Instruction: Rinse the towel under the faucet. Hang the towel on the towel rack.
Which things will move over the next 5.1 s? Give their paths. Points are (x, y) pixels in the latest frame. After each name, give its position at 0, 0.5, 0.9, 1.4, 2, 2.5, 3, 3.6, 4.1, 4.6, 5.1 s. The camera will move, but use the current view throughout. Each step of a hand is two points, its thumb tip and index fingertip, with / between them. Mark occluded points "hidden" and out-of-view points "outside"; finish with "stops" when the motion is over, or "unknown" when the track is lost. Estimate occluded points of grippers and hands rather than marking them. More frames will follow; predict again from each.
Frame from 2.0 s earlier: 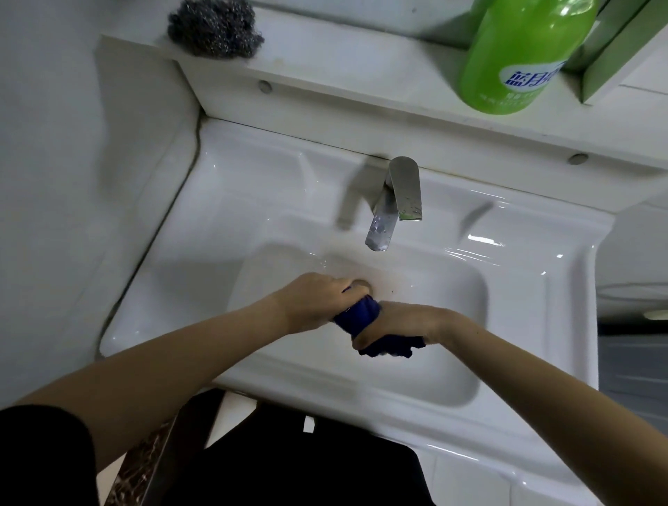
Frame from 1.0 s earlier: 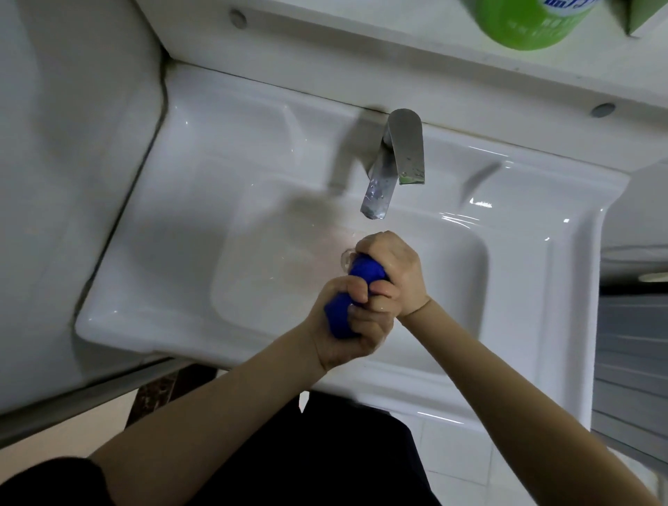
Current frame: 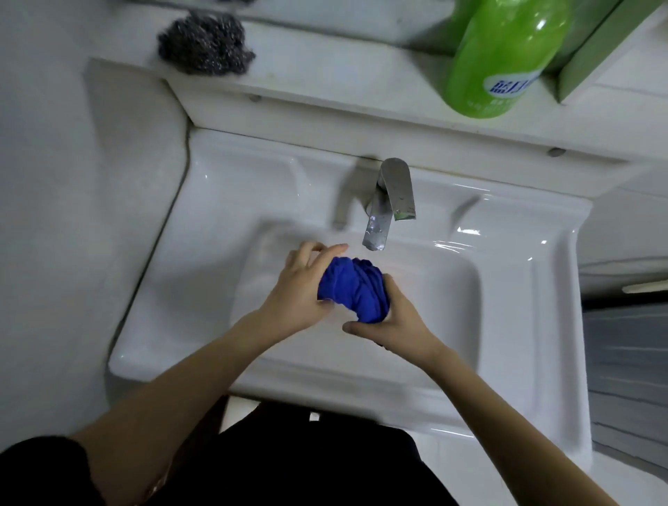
blue towel: (355, 288) (337, 294) (325, 283) (329, 289) (330, 267) (294, 298) outside outside outside outside outside
left hand: (329, 296)/(340, 250) (332, 269)/(337, 268) (328, 256)/(336, 251) (333, 249)/(321, 260) (237, 220)/(243, 220) (238, 250)/(239, 252) (346, 341)/(359, 345) outside outside outside outside
right hand: (345, 325)/(362, 288) (342, 313)/(341, 296) (365, 274)/(360, 271) (353, 277)/(344, 303) (429, 262)/(420, 275) (337, 277)/(336, 297) outside outside outside outside outside

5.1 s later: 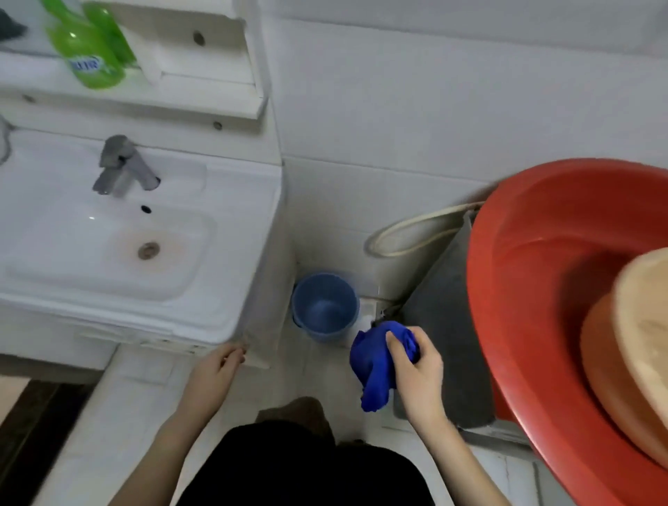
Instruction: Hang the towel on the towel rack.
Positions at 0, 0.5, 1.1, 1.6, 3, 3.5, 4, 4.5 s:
blue towel: (377, 361) (381, 282) (395, 82) outside outside outside outside outside
left hand: (240, 353)/(248, 358) (286, 279)/(291, 285) (397, 22)/(408, 4) outside outside outside outside outside
right hand: (390, 336)/(392, 347) (397, 257)/(397, 265) (417, 11)/(424, 1) outside outside outside outside outside

